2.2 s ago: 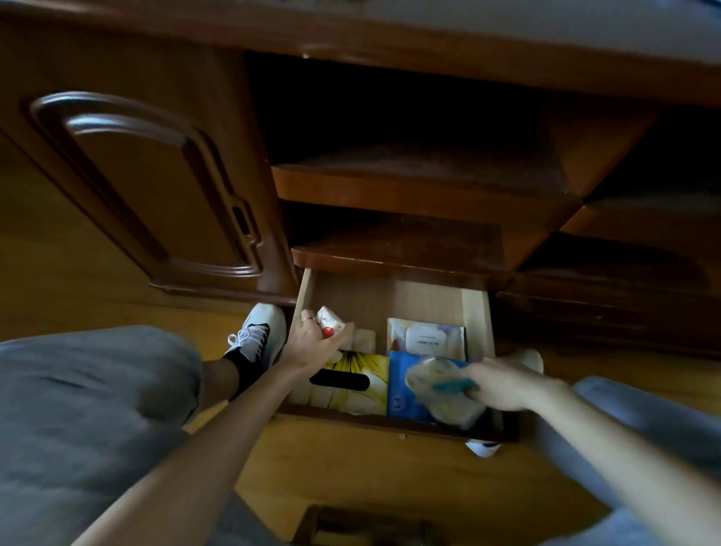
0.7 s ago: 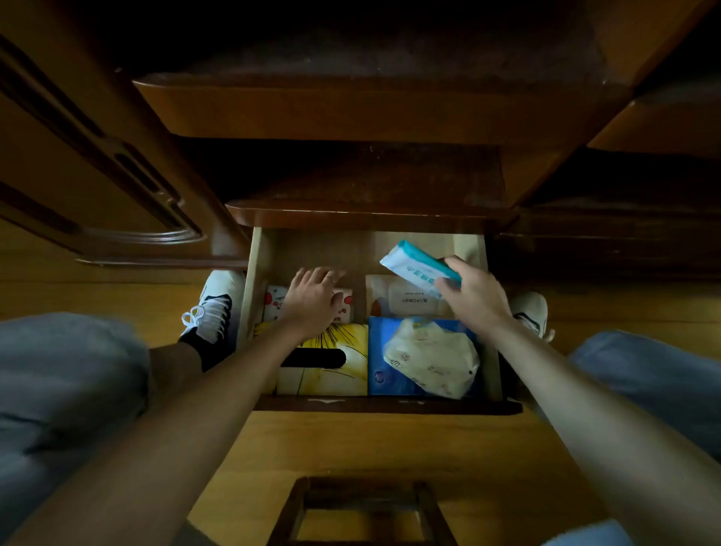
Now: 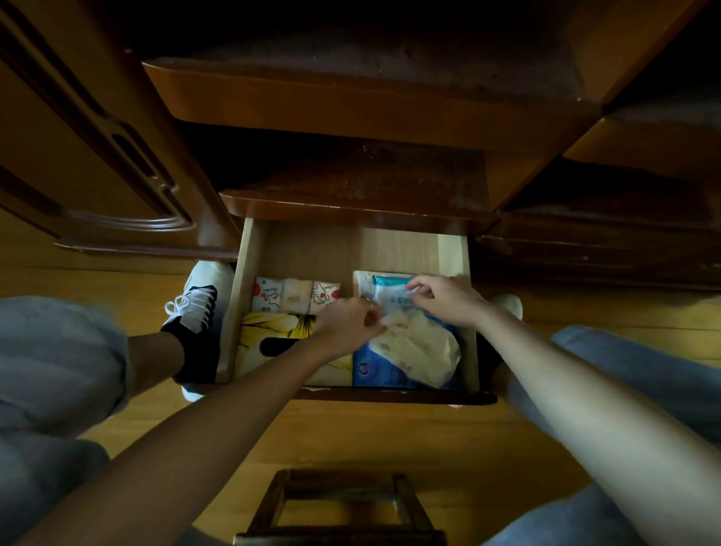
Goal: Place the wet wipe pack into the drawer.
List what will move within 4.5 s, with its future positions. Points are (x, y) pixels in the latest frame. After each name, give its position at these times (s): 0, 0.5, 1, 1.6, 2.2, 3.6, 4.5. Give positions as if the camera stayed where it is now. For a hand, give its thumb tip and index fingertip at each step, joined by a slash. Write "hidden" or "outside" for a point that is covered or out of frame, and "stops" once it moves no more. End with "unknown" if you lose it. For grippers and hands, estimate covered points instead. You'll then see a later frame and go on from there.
cream soft tissue pack: (416, 347) (326, 272) (300, 255) (285, 260) (289, 253) stops
left hand: (386, 323)/(380, 321) (289, 261)/(281, 262) (238, 266)/(236, 274) (235, 264)/(237, 280) (278, 153)/(289, 130) outside outside
right hand: (406, 294)/(404, 291) (334, 277)/(355, 260) (308, 251)/(342, 233) (297, 258)/(300, 250) (392, 187)/(371, 179) outside outside

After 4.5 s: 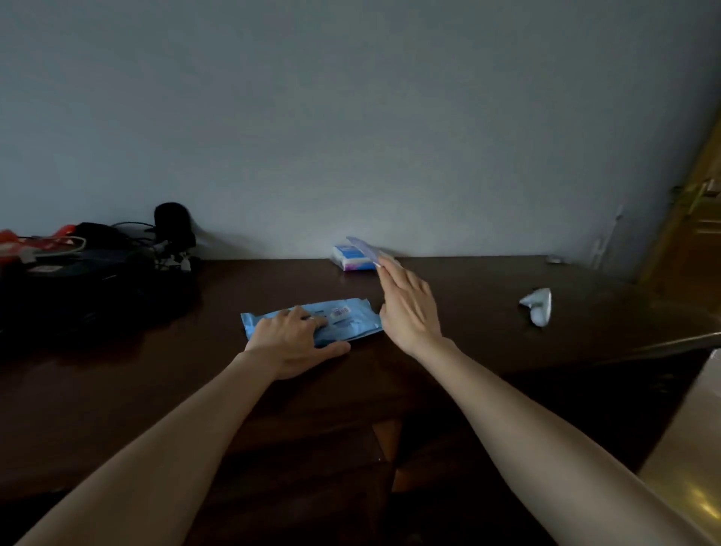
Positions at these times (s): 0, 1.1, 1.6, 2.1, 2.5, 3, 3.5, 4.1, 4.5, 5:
light blue wet wipe pack: (315, 322) outside outside outside outside outside outside outside outside outside
beige wet wipe pack: (367, 250) outside outside outside outside outside outside outside outside outside
left hand: (350, 347)/(324, 318) outside outside outside outside outside outside outside outside outside
right hand: (387, 304)/(381, 259) outside outside outside outside outside outside outside outside outside

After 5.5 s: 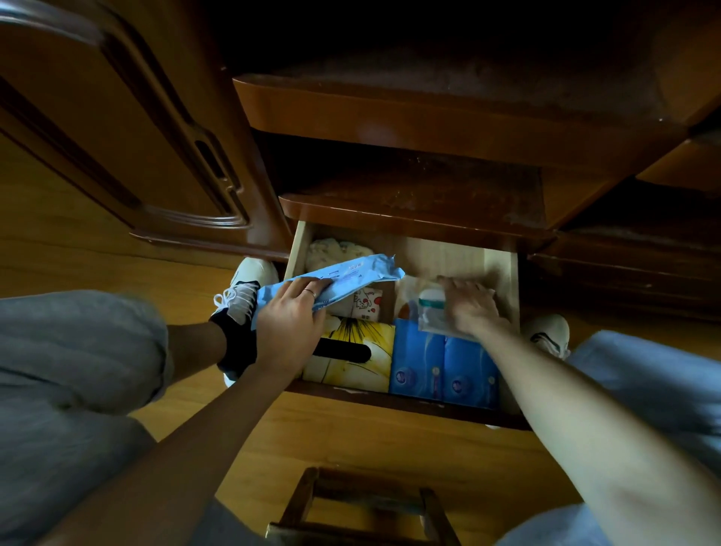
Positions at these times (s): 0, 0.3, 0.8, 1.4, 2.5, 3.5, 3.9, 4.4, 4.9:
teal-and-white wipe pack: (442, 312) (436, 311) (438, 305) (430, 303) (466, 297) (452, 282) (443, 329) (452, 288) (460, 275)
light blue wet wipe pack: (329, 283) (329, 281) (334, 279) (341, 284) (366, 328) (343, 290) (397, 315) (415, 304) (429, 280)
beige wet wipe pack: (415, 295) (410, 298) (410, 298) (404, 306) hidden (422, 262) (419, 342) (435, 321) (446, 302)
left hand: (318, 308)/(323, 281) (316, 305)/(322, 279) (322, 301)/(327, 275) (326, 309)/(341, 280) (361, 312)/(350, 311) (326, 283)/(323, 282) (400, 302)/(407, 308) (442, 284)/(428, 298) (406, 283)/(399, 280)
right hand: (435, 307)/(441, 282) (407, 288)/(416, 284) (447, 318)/(445, 287) (431, 303)/(436, 282) (401, 302)/(407, 304) (448, 275)/(462, 265) (438, 308)/(430, 307) (452, 297)/(440, 296) (456, 279)/(487, 265)

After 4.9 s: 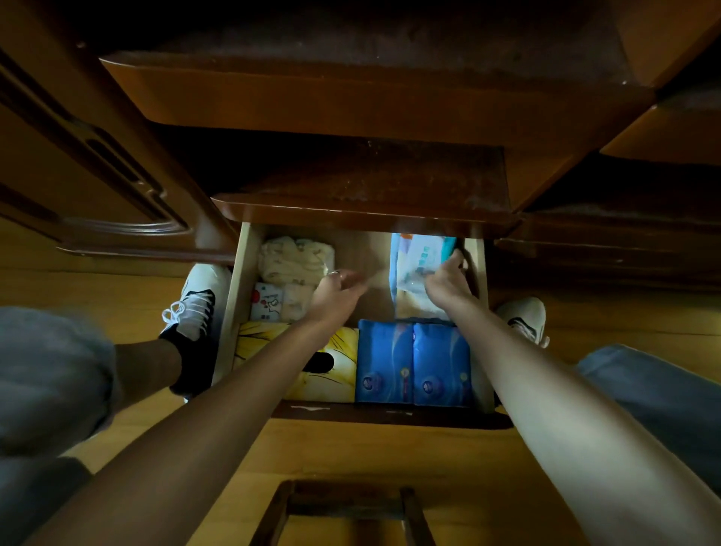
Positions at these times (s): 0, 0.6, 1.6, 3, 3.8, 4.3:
teal-and-white wipe pack: (427, 266) (440, 268) (429, 264) (441, 267) stops
light blue wet wipe pack: (395, 274) (402, 275) (399, 281) (399, 280) (406, 269) (399, 290)
beige wet wipe pack: (415, 295) (436, 295) (423, 294) (425, 281) (430, 294) (451, 375)
left hand: (368, 282)/(361, 277) (415, 263)/(412, 259) (422, 273)/(417, 266) (392, 283)/(398, 259) (420, 271)/(422, 271) (365, 220)/(384, 208)
right hand: (423, 270)/(455, 252) (474, 282)/(471, 257) (428, 295)/(460, 247) (422, 295)/(438, 263) (428, 289)/(449, 260) (463, 252)/(463, 245)

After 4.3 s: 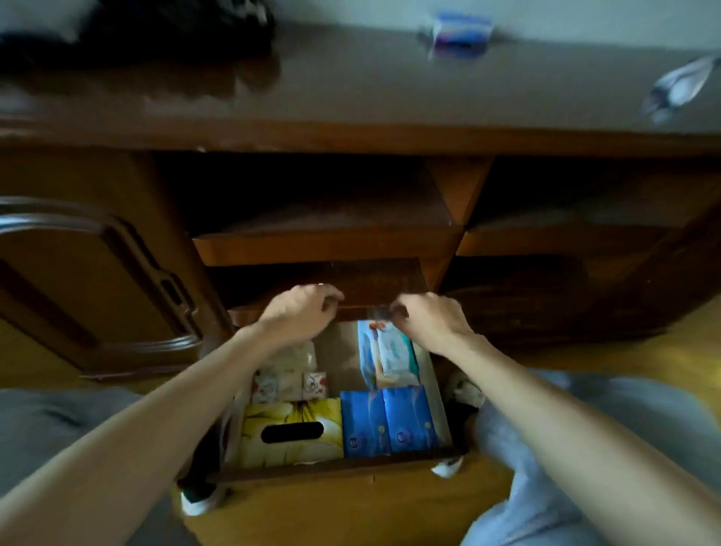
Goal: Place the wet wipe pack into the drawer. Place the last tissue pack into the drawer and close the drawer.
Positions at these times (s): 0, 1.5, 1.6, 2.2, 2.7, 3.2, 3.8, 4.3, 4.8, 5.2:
blue-and-white tissue pack: (461, 30) (432, 10) (415, 12) (401, 80) (329, 386) (338, 344) (330, 330) (330, 342) (329, 340) (336, 351)
left hand: (334, 299)/(344, 293) (391, 45)/(381, 29) (390, 47)/(380, 1) (407, 88)/(386, 88) (323, 390)/(315, 376) (279, 378)/(275, 365) (277, 372)/(275, 362) (279, 384)/(278, 372) (289, 390)/(290, 377) (299, 419)/(296, 395)
right hand: (393, 312)/(394, 310) (434, 22)/(436, 22) (425, 28)/(430, 34) (440, 75)/(419, 94) (347, 386)/(348, 374) (368, 348)/(381, 334) (367, 337)/(373, 324) (370, 354)/(365, 337) (358, 361)/(367, 355) (355, 382)/(355, 383)

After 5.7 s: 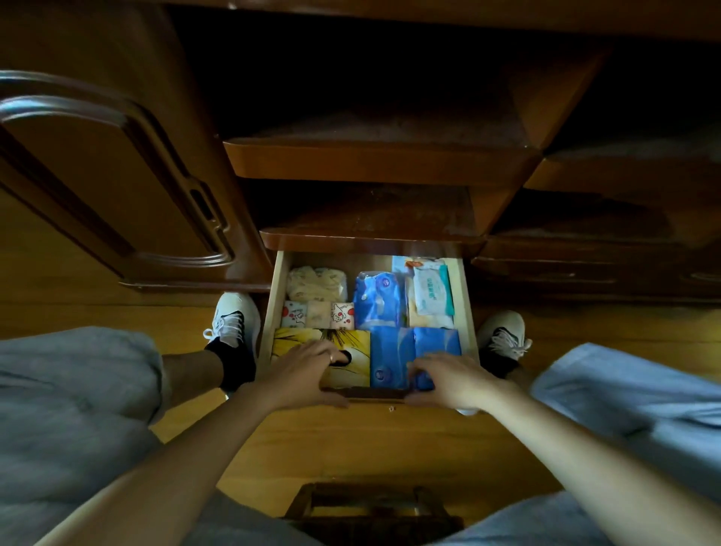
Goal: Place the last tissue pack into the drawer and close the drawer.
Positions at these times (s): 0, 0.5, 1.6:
wooden drawer: (370, 328) (371, 328) (370, 282)
left hand: (350, 402)/(346, 356) (318, 392)/(330, 385) (309, 324)/(296, 325)
right hand: (405, 399)/(410, 379) (419, 388)/(422, 385) (445, 335)/(451, 339)

